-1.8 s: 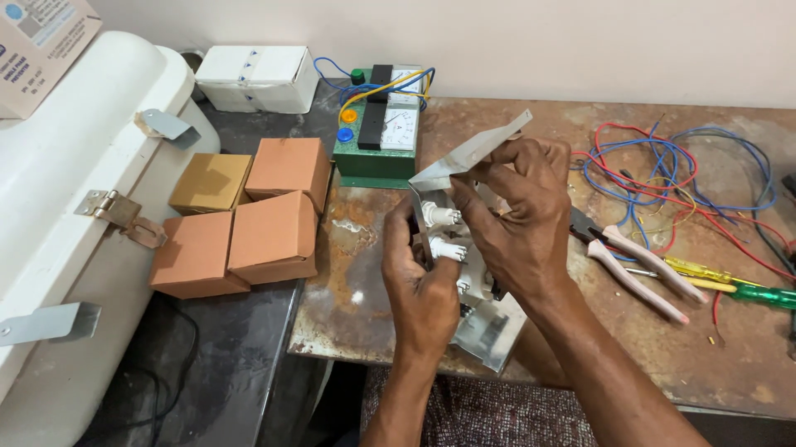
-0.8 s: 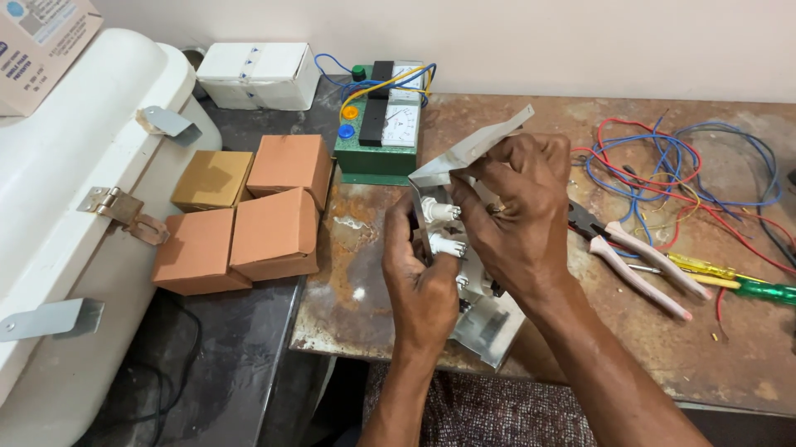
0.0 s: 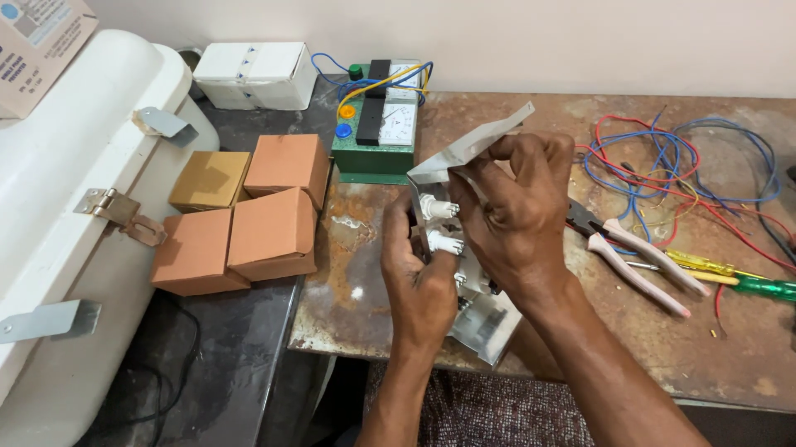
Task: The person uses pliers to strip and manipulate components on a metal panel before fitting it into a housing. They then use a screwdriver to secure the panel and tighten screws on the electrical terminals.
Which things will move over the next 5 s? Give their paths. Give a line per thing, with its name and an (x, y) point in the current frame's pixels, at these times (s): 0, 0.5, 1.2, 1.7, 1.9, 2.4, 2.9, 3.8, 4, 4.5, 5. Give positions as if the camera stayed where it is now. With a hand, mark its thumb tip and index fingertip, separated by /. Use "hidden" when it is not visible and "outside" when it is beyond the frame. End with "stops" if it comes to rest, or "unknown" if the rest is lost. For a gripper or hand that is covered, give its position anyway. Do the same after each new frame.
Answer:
left hand: (447, 243)/(431, 187) (451, 242)/(438, 190) (451, 237)/(435, 184) (448, 242)/(438, 181) (449, 244)/(437, 184) (450, 248)/(444, 184) (452, 247)/(449, 190) (450, 240)/(443, 180) stops
right hand: (458, 182)/(458, 161) (459, 180)/(460, 161) (467, 181)/(466, 161) (472, 179)/(470, 164) (471, 178)/(466, 162) (478, 177)/(472, 158) (475, 180)/(478, 167) (476, 180)/(485, 169) (478, 174)/(484, 167) stops

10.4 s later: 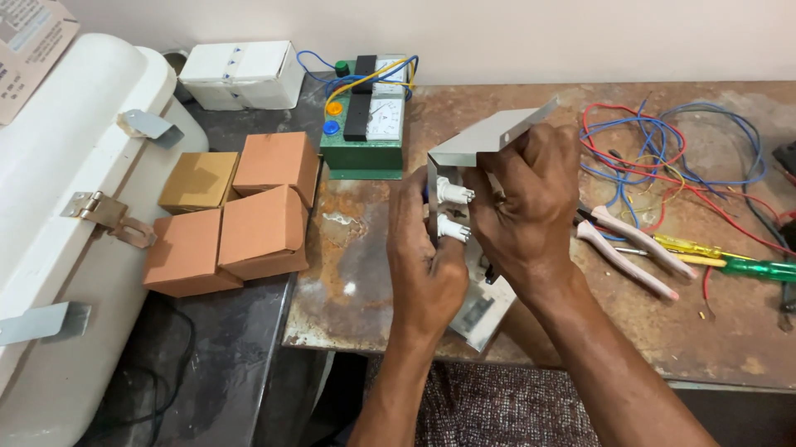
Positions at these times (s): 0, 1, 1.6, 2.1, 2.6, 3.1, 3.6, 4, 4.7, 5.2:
metal panel with two meters and indicator lamps: (470, 223) (469, 224) (468, 222) (465, 218) (468, 213) (503, 267) (500, 269) (506, 259) (493, 190) (459, 222)
pink-handled pliers: (616, 237) (616, 237) (616, 237) (616, 237) (609, 236) (627, 218) (637, 214) stops
left hand: (444, 231)/(432, 164) (444, 229)/(434, 166) (442, 235)/(432, 166) (430, 232)/(428, 153) (493, 238)/(519, 178) (560, 306)/(580, 263) (541, 322)/(550, 260) (493, 325)/(465, 227) (504, 246)/(453, 115) (467, 243)/(413, 202)
right hand: (472, 165)/(478, 156) (471, 166)/(479, 155) (471, 164)/(474, 156) (558, 159)/(550, 142) (594, 264)/(606, 216) (627, 237)/(636, 207) (603, 242)/(596, 219) (587, 235)/(575, 219) (643, 233)/(628, 213) (528, 305)/(538, 276)

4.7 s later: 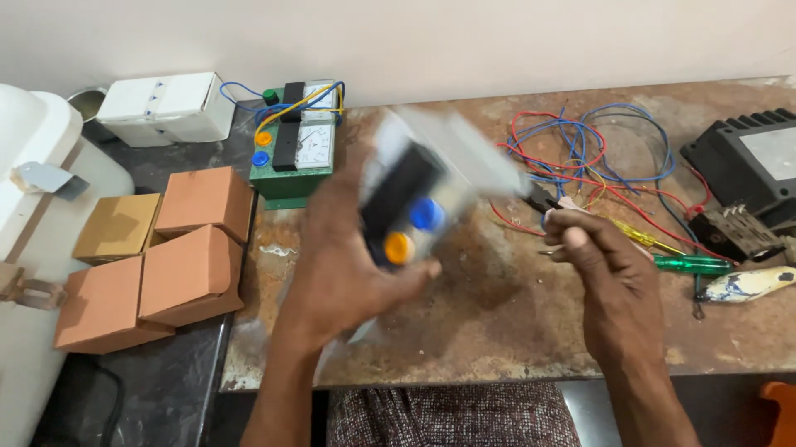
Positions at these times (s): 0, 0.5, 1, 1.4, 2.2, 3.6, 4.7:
metal panel with two meters and indicator lamps: (417, 211) (392, 242) (423, 255) (422, 264) (420, 266) (412, 260) (412, 260)
small yellow screwdriver: (643, 237) (643, 237) (643, 237) (643, 237) (643, 237) (572, 226) (542, 284)
left hand: (431, 266)/(366, 141) (398, 265)/(348, 225) (375, 296)/(352, 256) (365, 319)/(352, 276) (346, 304)/(303, 263) (452, 313)/(440, 288) (473, 303)/(466, 277)
right hand: (562, 240)/(549, 220) (464, 320)/(472, 289) (507, 306)/(518, 294) (500, 308)/(501, 268) (570, 268)/(566, 255) (582, 212)/(565, 198) (563, 245)/(594, 211)

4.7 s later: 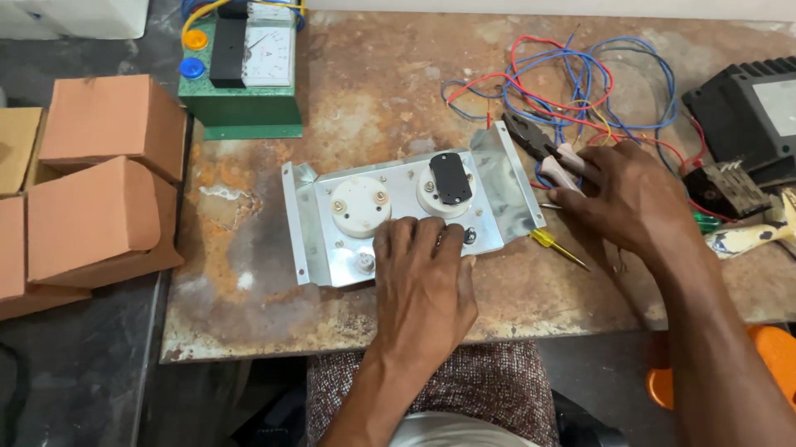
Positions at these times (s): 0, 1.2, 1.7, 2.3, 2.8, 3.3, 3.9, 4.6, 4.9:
pink-handled pliers: (560, 164) (562, 175) (537, 150) (522, 169) (513, 179) (513, 179) (508, 176) (533, 165) (579, 146)
left hand: (461, 262)/(455, 231) (523, 218)/(523, 144) (511, 208)/(516, 135) (497, 206)/(498, 169) (456, 244)/(452, 181) (448, 247)/(454, 186) (457, 243)/(454, 183) (451, 254)/(437, 181) (416, 272)/(398, 226)
right hand: (555, 198)/(589, 162) (599, 197)/(614, 97) (586, 14)/outside (584, 93)/(503, 49) (583, 77)/(513, 105) (579, 83)/(516, 129) (577, 77)/(506, 115) (650, 45)/(549, 65) (713, 42)/(619, 52)

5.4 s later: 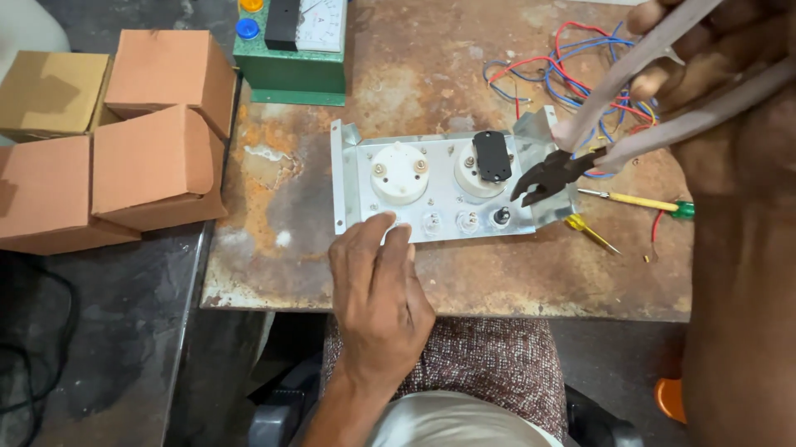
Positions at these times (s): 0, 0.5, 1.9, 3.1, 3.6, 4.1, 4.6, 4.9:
pink-handled pliers: (609, 130) (601, 136) (579, 148) (658, 141) (558, 148) (525, 153) (498, 166) (507, 165)
left hand: (404, 256)/(404, 229) (458, 250)/(450, 217) (505, 231)/(496, 209) (455, 250)/(445, 210) (459, 248)/(449, 215) (468, 247)/(452, 210) (469, 246)/(454, 215) (447, 244)/(458, 213)
right hand: (751, 27)/(657, 36) (743, 26)/(649, 39) (730, 71)/(594, 87) outside/(753, 29) (703, 73)/outside (620, 108)/outside (594, 131)/(520, 47) (610, 116)/(507, 59)

